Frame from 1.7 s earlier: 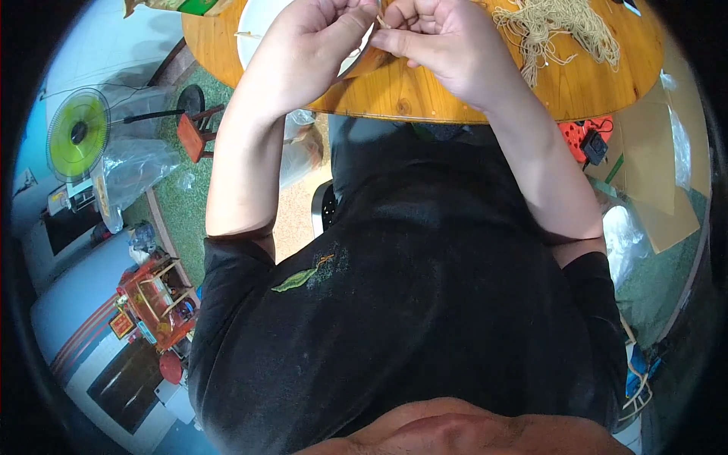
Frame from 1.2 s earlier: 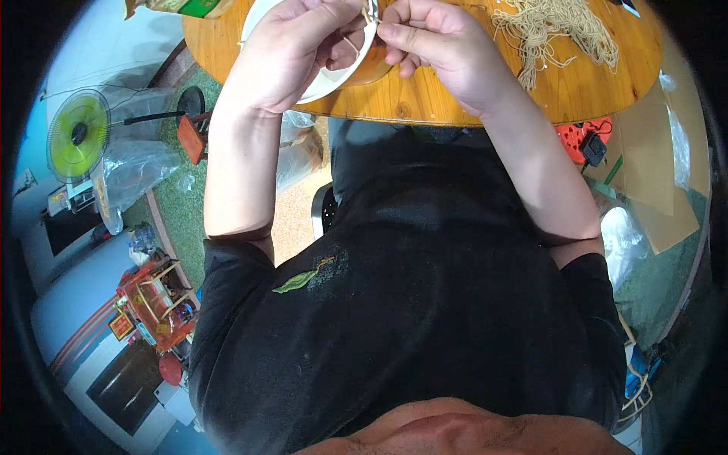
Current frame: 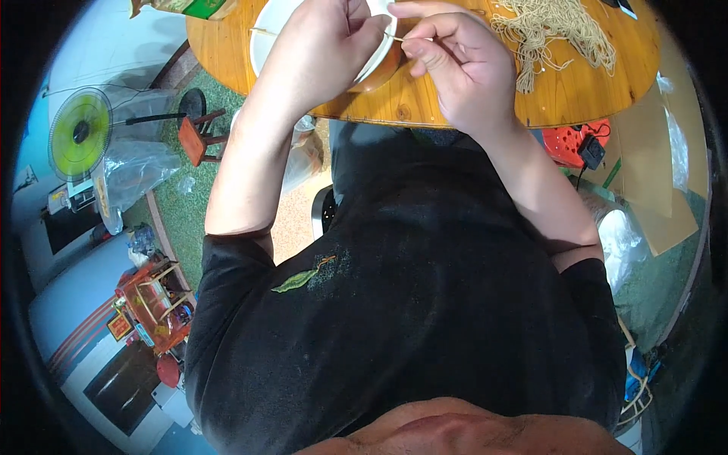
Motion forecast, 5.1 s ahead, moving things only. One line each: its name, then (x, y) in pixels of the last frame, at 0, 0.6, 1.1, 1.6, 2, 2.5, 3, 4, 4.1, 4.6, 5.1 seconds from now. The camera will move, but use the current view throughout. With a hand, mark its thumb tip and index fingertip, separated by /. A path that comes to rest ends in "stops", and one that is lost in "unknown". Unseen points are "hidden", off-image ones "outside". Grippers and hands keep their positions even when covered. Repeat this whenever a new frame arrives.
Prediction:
orange paper bucket with white inside: (330, 36) (350, 44) (358, 73) (366, 71) (381, 68) (381, 63) (390, 59) (396, 59) stops
beige twine piece: (394, 38) (397, 24) (419, 53) (441, 72) (472, 65) (471, 72) (475, 68) (488, 65) (487, 67) (482, 63) (484, 59)
left hand: (385, 24)/outside (383, 15)/outside (446, 16)/outside (443, 59)/(467, 33) (464, 72)/(474, 58) (465, 64)/(454, 55) (464, 66)/(450, 62) (473, 64)/(466, 68) (474, 64)/(464, 69) (476, 54)/(463, 61) (480, 60)/(469, 62)
right hand: (415, 38)/(407, 37) (414, 22)/(410, 26) (427, 60)/(419, 59) (455, 68)/(443, 64) (486, 64)/(476, 54) (482, 70)/(475, 59) (486, 62)/(490, 53) (508, 60)/(504, 45) (508, 63)/(506, 45) (499, 65)/(501, 41) (488, 56)/(500, 50)

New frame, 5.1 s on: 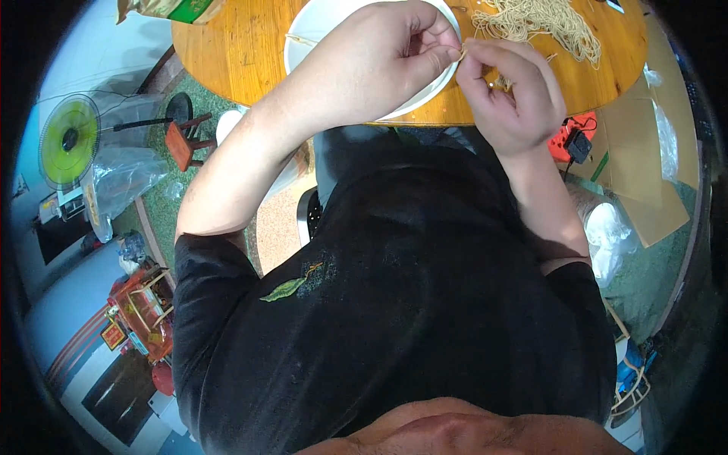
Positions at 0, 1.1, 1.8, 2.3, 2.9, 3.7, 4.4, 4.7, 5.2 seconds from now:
orange paper bucket with white inside: (373, 55) (376, 58) (370, 27) (463, 2) hidden hidden hidden hidden hidden
beige twine piece: (462, 53) (467, 71) (447, 55) outside hidden hidden hidden hidden hidden
left hand: (456, 55)/(446, 58) (437, 53)/(436, 57) (437, 92)/(452, 19) outside unknown
right hand: (466, 51)/(478, 44) (482, 84)/(507, 89) (476, 66)/(507, 37) (512, 133)/(580, 24) unknown

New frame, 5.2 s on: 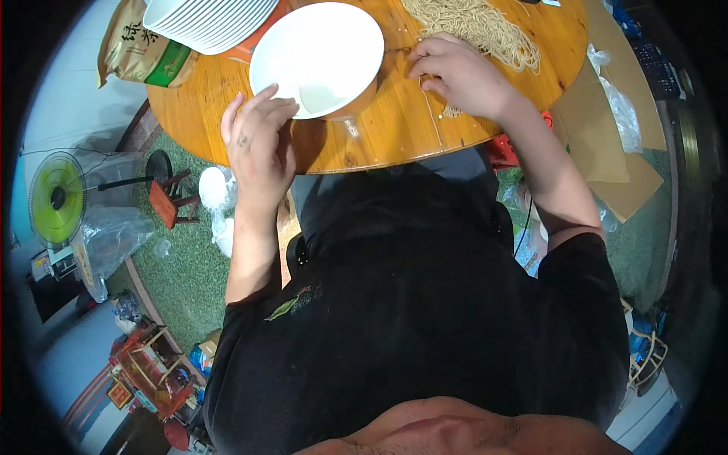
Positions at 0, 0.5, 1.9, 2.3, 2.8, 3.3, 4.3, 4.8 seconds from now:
orange paper bucket with white inside: (318, 63) (318, 68) (318, 68) (318, 68) (318, 68) (325, 74) stops
beige twine piece: (430, 108) (416, 104) (413, 137) (394, 137) (434, 66) (370, 66) (364, 75) (365, 76)
left hand: (282, 121)/(295, 108) (402, 158)/(388, 117) (392, 141)/(399, 141) (393, 134)/(391, 142) (404, 68)/(383, 43) (350, 86)/(348, 62) (353, 84)/(356, 63) (352, 78)/(356, 69)
right hand: (428, 78)/(422, 70) (428, 94)/(434, 88) (431, 124)/(426, 93) (404, 140)/(402, 128) (441, 76)/(438, 71) (379, 72)/(382, 69) (373, 79)/(376, 79) (371, 85)/(372, 78)

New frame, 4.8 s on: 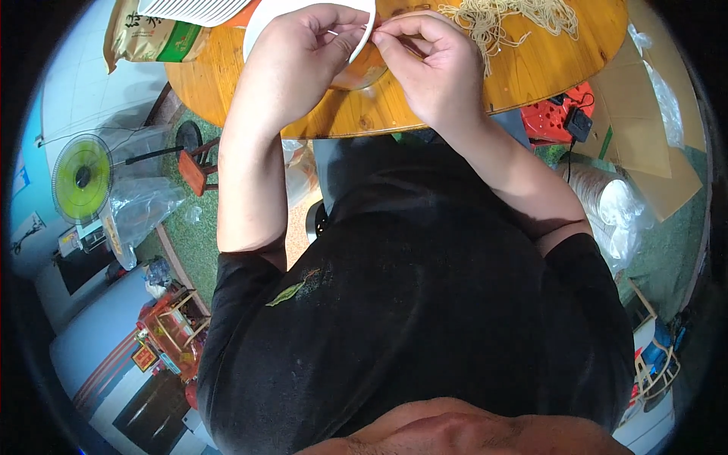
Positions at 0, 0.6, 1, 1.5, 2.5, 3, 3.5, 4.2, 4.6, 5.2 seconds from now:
orange paper bucket with white inside: (321, 32) (324, 30) (323, 29) (326, 30) (313, 33) (313, 33) (313, 33) (334, 49) stops
beige twine piece: (371, 30) (378, 32) (367, 27) (383, 32) (431, 67) (429, 81) (404, 88) (380, 42) (370, 39) (363, 41)
left hand: (355, 32)/(362, 24) (361, 22)/(361, 33) (367, 30)/(378, 34) (352, 21)/(362, 20) (422, 76)/(432, 58) (391, 98)/(389, 88) (391, 100)/(384, 90) (339, 20)/(342, 13) (351, 35)/(364, 37) (357, 47)/(375, 37)
right hand: (379, 40)/(380, 32) (386, 39)/(385, 32) (388, 37)/(388, 31) (389, 38)/(391, 31) (447, 68)/(439, 64) (469, 75)/(468, 62) (417, 91)/(417, 82) (392, 55)/(398, 56) (378, 46)/(383, 49) (375, 48)/(379, 49)

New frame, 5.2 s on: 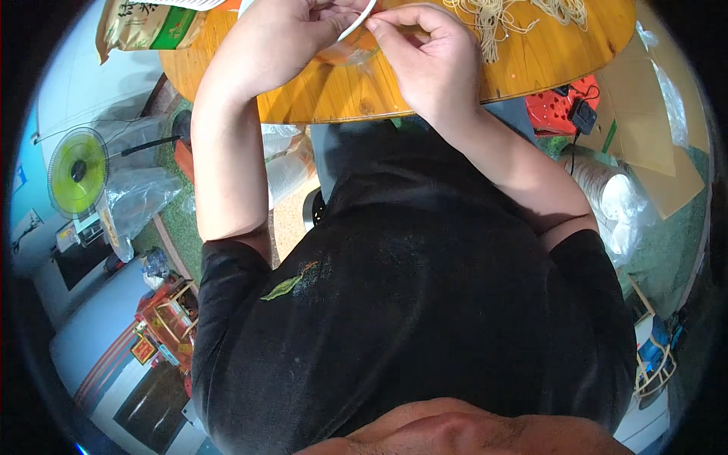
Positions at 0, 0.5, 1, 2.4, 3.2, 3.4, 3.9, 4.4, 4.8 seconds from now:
orange paper bucket with white inside: (332, 23) (329, 14) (316, 6) (351, 15) (345, 14) (350, 15) (343, 22) (324, 23) (324, 23)
beige twine piece: (366, 18) (366, 13) (375, 18) (367, 17) (370, 12) (377, 17) (383, 23) stops
left hand: (359, 24)/(379, 15) (347, 7)/(352, 12) (365, 23)/outside (387, 26)/(379, 33) (370, 16)/(371, 16) (372, 18)/(372, 16) (373, 22)/(372, 18) (401, 42)/(379, 33) (390, 37)/(372, 31)
right hand: (379, 26)/(383, 27) (380, 31)/(381, 27) (378, 31)/(379, 27) (378, 10)/outside (387, 30)/(394, 13) (376, 25)/(383, 15) (398, 25)/(405, 38) (402, 20)/(399, 30) (401, 21)/(395, 28)

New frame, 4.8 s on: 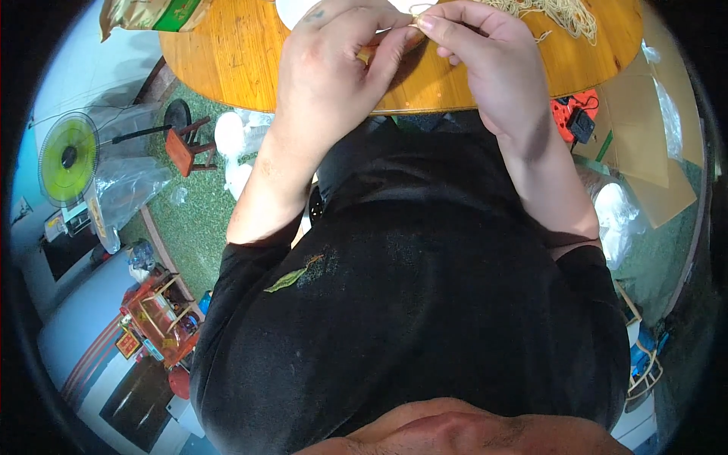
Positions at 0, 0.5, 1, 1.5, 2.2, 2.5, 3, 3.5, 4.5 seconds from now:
beige twine piece: (412, 20) (408, 19) (388, 37) (405, 37) (396, 47) (401, 34) (415, 11) (416, 13) (423, 13)
left hand: (422, 33)/(407, 24) (390, 32)/(386, 25) (382, 41)/(372, 34) (390, 77)/(388, 45) (415, 18)/(416, 15) (409, 15)/(411, 14) (400, 16)/(402, 8) (410, 20)/(415, 9) (405, 18)/(409, 14)
right hand: (428, 19)/(420, 25) (442, 14)/(443, 1) (447, 8)/(455, 4) (435, 4)/(440, 4) (409, 55)/(406, 51) (405, 47)/(408, 45) (416, 29)/(408, 29) (418, 24)/(411, 29) (428, 16)/(423, 24)

